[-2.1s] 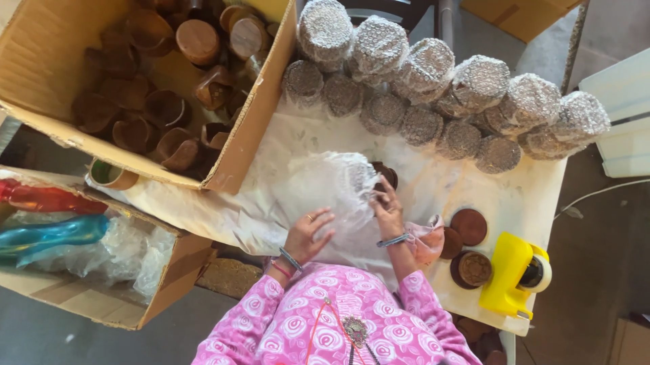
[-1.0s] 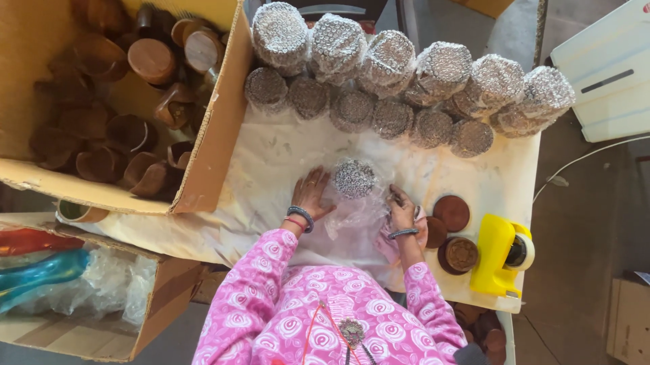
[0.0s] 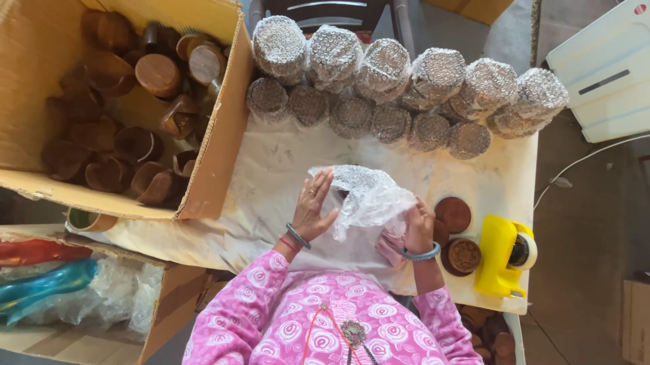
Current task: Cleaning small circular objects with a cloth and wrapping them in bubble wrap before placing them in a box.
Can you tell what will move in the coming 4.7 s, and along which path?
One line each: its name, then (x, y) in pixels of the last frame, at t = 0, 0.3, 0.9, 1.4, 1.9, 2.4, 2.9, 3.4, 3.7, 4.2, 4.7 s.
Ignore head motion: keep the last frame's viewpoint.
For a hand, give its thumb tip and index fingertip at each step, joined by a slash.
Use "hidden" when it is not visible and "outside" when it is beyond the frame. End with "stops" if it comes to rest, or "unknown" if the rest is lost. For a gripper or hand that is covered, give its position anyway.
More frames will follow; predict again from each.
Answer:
clear bubble wrap sheet: (368, 198) (374, 210) (367, 204) (365, 191) (365, 195) (360, 191) (354, 183) (352, 175) (353, 178) (353, 181) (349, 184)
left hand: (339, 211)/(332, 174) (356, 237)/(347, 178) (334, 180)/(335, 180) (333, 178)/(316, 160) (329, 189)/(325, 186) (325, 180)/(324, 182) (314, 180)/(307, 168) (359, 187)/(356, 158) (356, 201)/(347, 159) (350, 206)/(342, 158) (327, 208)/(322, 173)
right hand: (407, 202)/(402, 199) (406, 196)/(400, 194) (401, 195)/(396, 194) (393, 189)/(390, 185) (396, 193)/(393, 190) (399, 191)/(398, 187) (392, 187)/(392, 184) (373, 187)/(370, 172) (362, 181)/(366, 164) (364, 179)/(371, 162) (364, 182)/(372, 163)

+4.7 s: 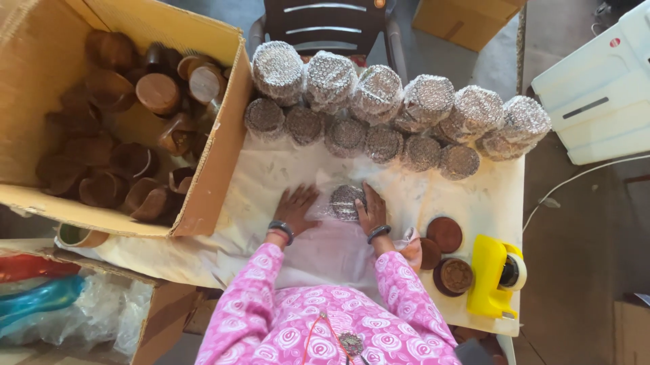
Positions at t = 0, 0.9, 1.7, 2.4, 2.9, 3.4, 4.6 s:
left hand: (320, 225)/(317, 190) (343, 221)/(346, 173) (340, 221)/(344, 178) (325, 235)/(323, 209) (313, 216)/(318, 206) (322, 168)/(313, 153) (334, 225)/(327, 180)
right hand: (357, 199)/(365, 181) (349, 220)/(366, 181) (348, 225)/(368, 183) (370, 230)/(369, 225) (390, 226)/(390, 220) (384, 186)/(384, 186) (339, 225)/(366, 184)

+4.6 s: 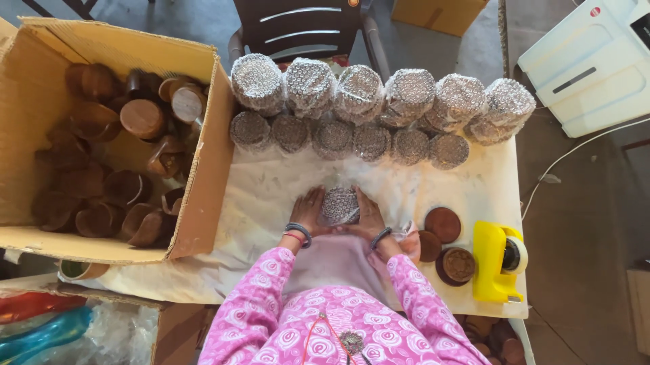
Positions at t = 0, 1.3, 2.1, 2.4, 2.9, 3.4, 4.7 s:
clear bubble wrap sheet: (340, 205) (343, 206) (334, 204) (331, 203) (331, 205) (340, 198) (340, 191)
pink cloth: (407, 244) (407, 244) (407, 244) (407, 244) (434, 254) (415, 248) (415, 248)
left hand: (333, 229)/(319, 185) (336, 230)/(342, 182) (317, 184)/(315, 189) (292, 204)/(286, 201) (295, 263)/(286, 243) (324, 227)/(313, 199) (339, 229)/(341, 198)
right hand: (338, 228)/(359, 184) (339, 228)/(354, 189) (352, 204)/(359, 224) (371, 217)/(374, 214) (382, 250)/(387, 235) (358, 223)/(359, 219) (350, 210)/(351, 203)

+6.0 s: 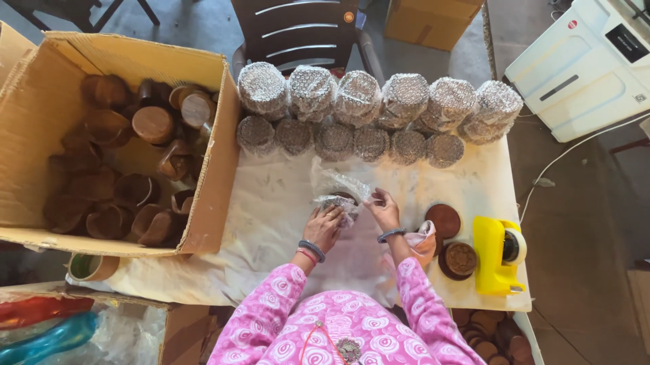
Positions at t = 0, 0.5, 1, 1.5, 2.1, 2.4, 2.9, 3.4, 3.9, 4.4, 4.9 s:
clear bubble wrap sheet: (343, 197) (333, 194) (331, 200) (328, 193) (326, 190) (321, 195) (337, 210) (342, 209) stops
right hand: (365, 200)/(375, 189) (350, 224)/(342, 210) (352, 210)/(348, 204) (332, 209)/(339, 185) (329, 198)/(331, 173) (330, 196)/(323, 182) (347, 217)/(340, 210) (356, 221)/(351, 213) (352, 227)/(345, 218) (356, 230)/(356, 221) (354, 217)/(353, 208)

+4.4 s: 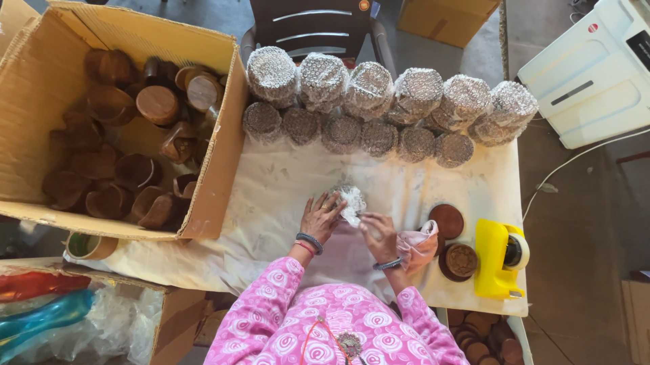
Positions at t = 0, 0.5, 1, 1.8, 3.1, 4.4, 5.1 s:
right hand: (361, 227)/(361, 218) (359, 214)/(358, 205) (358, 227)/(352, 217) (369, 215)/(368, 210) (361, 228)/(360, 210) (356, 216)/(352, 211) (352, 222)/(354, 214)

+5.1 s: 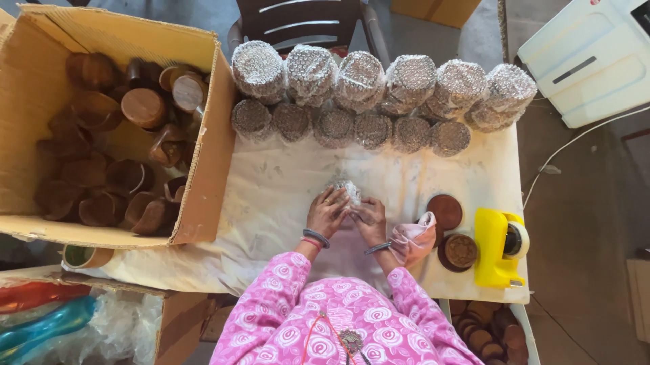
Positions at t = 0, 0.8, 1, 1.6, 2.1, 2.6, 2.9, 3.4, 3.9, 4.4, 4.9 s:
clear bubble wrap sheet: (346, 196) (351, 200) (361, 195) (354, 190) (351, 187) (355, 190) (353, 192) (353, 192) (353, 201) stops
round dark wooden coaster set: (345, 198) (351, 202) (359, 198) (354, 192) (351, 189) (354, 192) (352, 195) (351, 194) (352, 204) (351, 202) (347, 202)
left hand: (349, 213)/(349, 199) (354, 211)/(352, 188) (362, 209)/(363, 191) (361, 203)/(354, 185) (363, 204)/(351, 178) (357, 202)/(356, 180) (358, 212)/(354, 182) (355, 205)/(355, 181) (356, 218)/(349, 181) (350, 213)/(355, 191) (346, 212)/(353, 193)
right hand: (353, 214)/(354, 206) (360, 197)/(361, 194) (369, 201)/(373, 189) (366, 185)/(371, 175) (362, 188)/(366, 182) (362, 192)/(371, 186) (362, 193)/(365, 188) (360, 198)/(363, 187) (364, 213)/(368, 201) (358, 209)/(366, 195) (353, 212)/(362, 202)

